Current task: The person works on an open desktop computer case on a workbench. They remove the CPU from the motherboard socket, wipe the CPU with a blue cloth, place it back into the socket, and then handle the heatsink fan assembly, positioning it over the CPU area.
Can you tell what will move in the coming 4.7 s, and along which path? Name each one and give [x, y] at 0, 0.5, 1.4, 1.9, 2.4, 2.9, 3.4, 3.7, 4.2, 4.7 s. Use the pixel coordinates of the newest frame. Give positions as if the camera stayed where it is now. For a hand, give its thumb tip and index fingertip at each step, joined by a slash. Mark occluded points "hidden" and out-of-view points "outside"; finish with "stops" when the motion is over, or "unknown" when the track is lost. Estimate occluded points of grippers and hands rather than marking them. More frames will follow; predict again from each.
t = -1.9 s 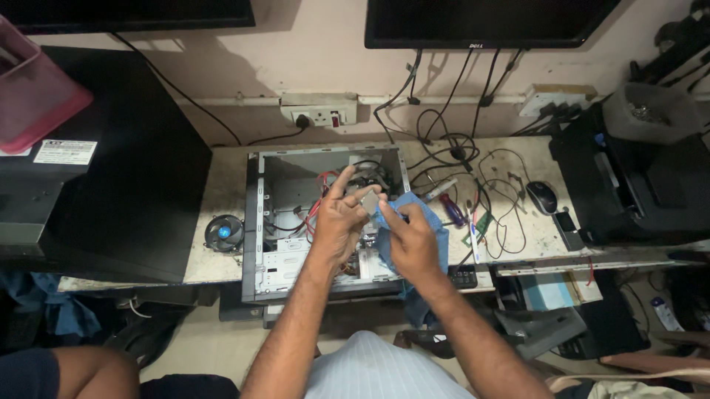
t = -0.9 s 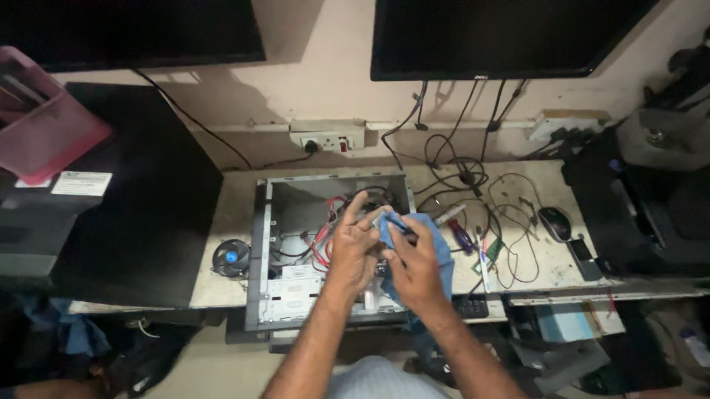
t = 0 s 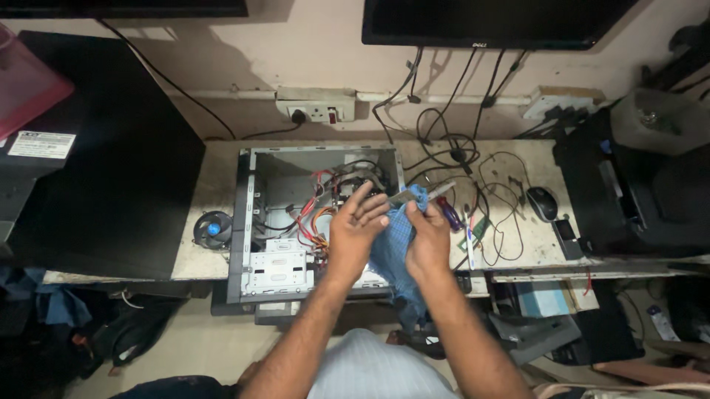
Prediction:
square silver CPU chip: [401, 197] [397, 203] [378, 202] [379, 206] [380, 210] [375, 209] [370, 209] hidden hidden hidden
blue checked cloth: [397, 253] [394, 256] [394, 256] [400, 263] [395, 264] [390, 255] [399, 238] [391, 251] [398, 256] [400, 225]
left hand: [385, 220]/[369, 184] [393, 223]/[393, 174] [376, 208]/[365, 165] [380, 229]/[389, 180] [381, 230]/[373, 174] [378, 224]/[378, 188] [376, 228]/[382, 202] [379, 233]/[387, 206] [385, 231]/[389, 205] [434, 301]/[433, 233]
right hand: [410, 205]/[406, 200] [408, 209]/[398, 200] [400, 218]/[398, 201] [392, 220]/[391, 220] [393, 219]/[386, 214] [394, 222]/[384, 209] [383, 245]/[375, 215] [384, 239]/[380, 211] [402, 223]/[397, 205] [424, 242]/[424, 229]

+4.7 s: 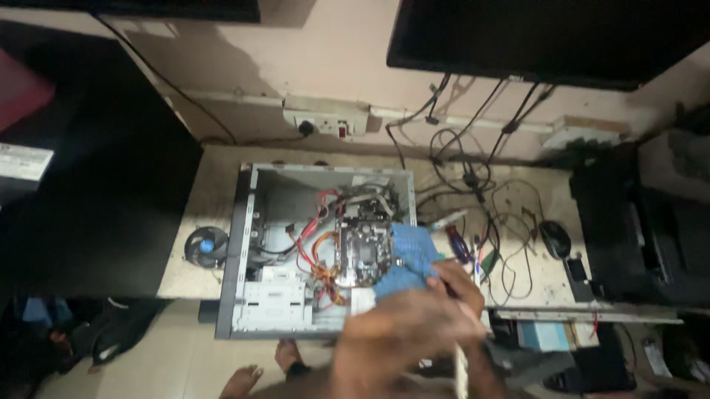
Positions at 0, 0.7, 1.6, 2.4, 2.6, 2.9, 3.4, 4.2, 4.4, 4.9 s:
square silver CPU chip: hidden [427, 380] [414, 344] [406, 269] [400, 264] [392, 259] stops
blue checked cloth: [408, 260] [412, 259] [423, 351] [411, 347] [408, 342] [416, 336] [412, 345] [410, 327] [409, 340] [404, 337]
left hand: outside/[463, 323] outside/[448, 346] [411, 389]/[417, 302] [412, 289]/[401, 249] [407, 286]/[396, 246] [399, 281]/[389, 242] [400, 282]/[391, 246] [392, 278]/[384, 238] [395, 276]/[387, 237] [399, 274]/[394, 238]
right hand: [432, 282]/[434, 268] [436, 289]/[441, 276] [444, 303]/[434, 286] [425, 302]/[425, 292] [421, 297]/[422, 289] [432, 293]/[429, 290] [417, 293]/[414, 285] [424, 278]/[420, 270] [421, 286]/[415, 285] [412, 292]/[409, 284]

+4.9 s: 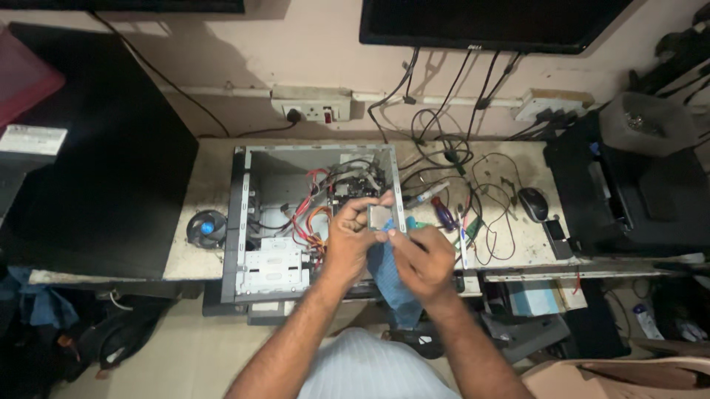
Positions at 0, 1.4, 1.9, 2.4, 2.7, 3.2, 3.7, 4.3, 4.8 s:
square silver CPU chip: [380, 217] [339, 226] [350, 217] [354, 220] [344, 214] [356, 219] [339, 240] [359, 220] [357, 205]
blue checked cloth: [392, 277] [572, 202] [557, 201] [546, 200] [541, 200] [527, 229] stops
left hand: [387, 233]/[380, 201] [342, 235]/[335, 215] [352, 228]/[346, 207] [359, 232]/[350, 210] [348, 226]/[337, 204] [352, 221]/[360, 209] [330, 236]/[351, 230] [344, 214]/[366, 217] [345, 197]/[365, 200]
right hand: [398, 241]/[393, 231] [679, 101]/[674, 107] unknown

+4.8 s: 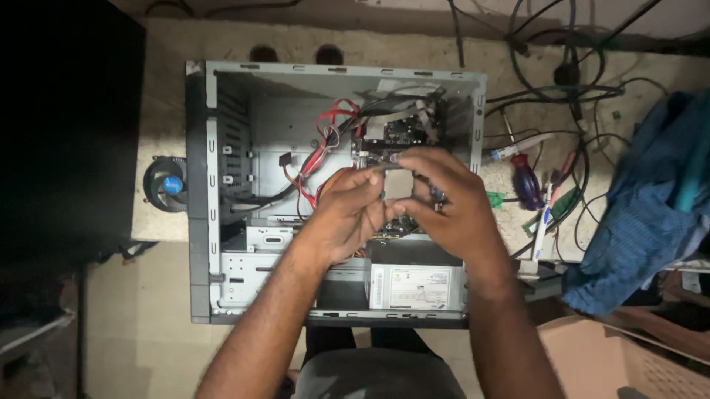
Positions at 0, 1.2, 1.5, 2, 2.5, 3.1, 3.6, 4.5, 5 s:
square silver CPU chip: [398, 184] [407, 190] [409, 187] [375, 158] [275, 134] [280, 135] [317, 146] [386, 167] [408, 189]
left hand: [380, 170]/[413, 174] [375, 173]/[403, 179] [386, 182]/[415, 177] [354, 158]/[385, 146] [238, 135]/[270, 119] [244, 137]/[272, 141] [261, 129]/[291, 123] [388, 188]/[377, 140] [404, 207]/[405, 173]
right hand: [400, 206]/[406, 162] [407, 207]/[415, 167] [407, 205]/[416, 166] [506, 181]/[526, 141] [562, 171]/[542, 155] [553, 165]/[534, 163] [512, 162]/[510, 151] [434, 172]/[432, 152] [415, 199]/[414, 164]

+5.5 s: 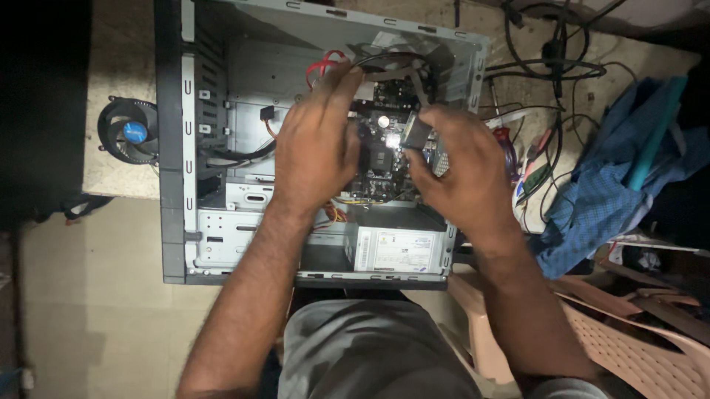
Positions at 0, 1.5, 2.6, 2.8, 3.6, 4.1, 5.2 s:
square silver CPU chip: [416, 133] hidden [401, 107] hidden hidden hidden hidden
bundle of red and black cables: [324, 75] [332, 71] [330, 74] [328, 70] [333, 71] stops
left hand: [346, 129]/[355, 68] [344, 103]/[341, 83] [321, 97]/[318, 77] [323, 98]/[321, 76] [331, 101]/[326, 81] [346, 99]/[334, 94] [354, 102]/[342, 92]
right hand: [409, 152]/[426, 113] [393, 161]/[379, 134] [407, 123]/[401, 90] [390, 140]/[376, 113] [389, 160]/[379, 130] [393, 154]/[372, 135] [393, 164]/[377, 137]

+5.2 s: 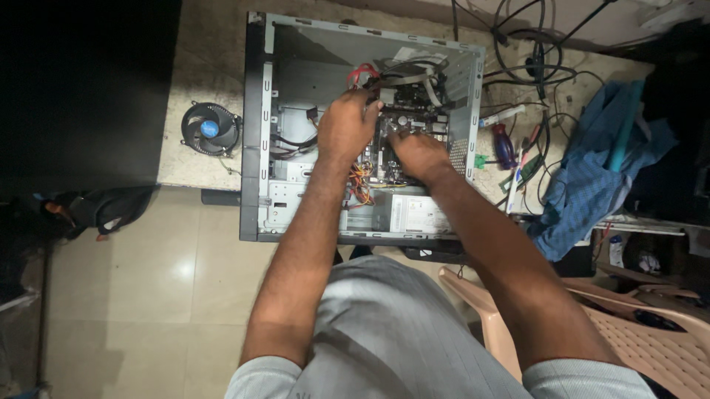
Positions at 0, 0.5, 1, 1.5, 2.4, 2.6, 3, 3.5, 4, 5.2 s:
bundle of red and black cables: [365, 82] [364, 82] [364, 81] [365, 81] [364, 81] [364, 81] [363, 83] [358, 95] stops
left hand: [380, 104]/[369, 97] [379, 103]/[370, 95] [377, 103]/[370, 93] [377, 104]/[370, 94] [377, 104]/[371, 93] [377, 105]/[370, 94] [383, 112]/[382, 101] [383, 157]/[387, 152] stops
right hand: [408, 161]/[393, 139] [408, 157]/[392, 142] [409, 158]/[395, 143] [410, 160]/[395, 141] [411, 159]/[395, 141] [412, 161]/[398, 141] [428, 124]/[425, 112] [447, 179]/[440, 171] [409, 228]/[407, 225] [411, 229]/[413, 228]

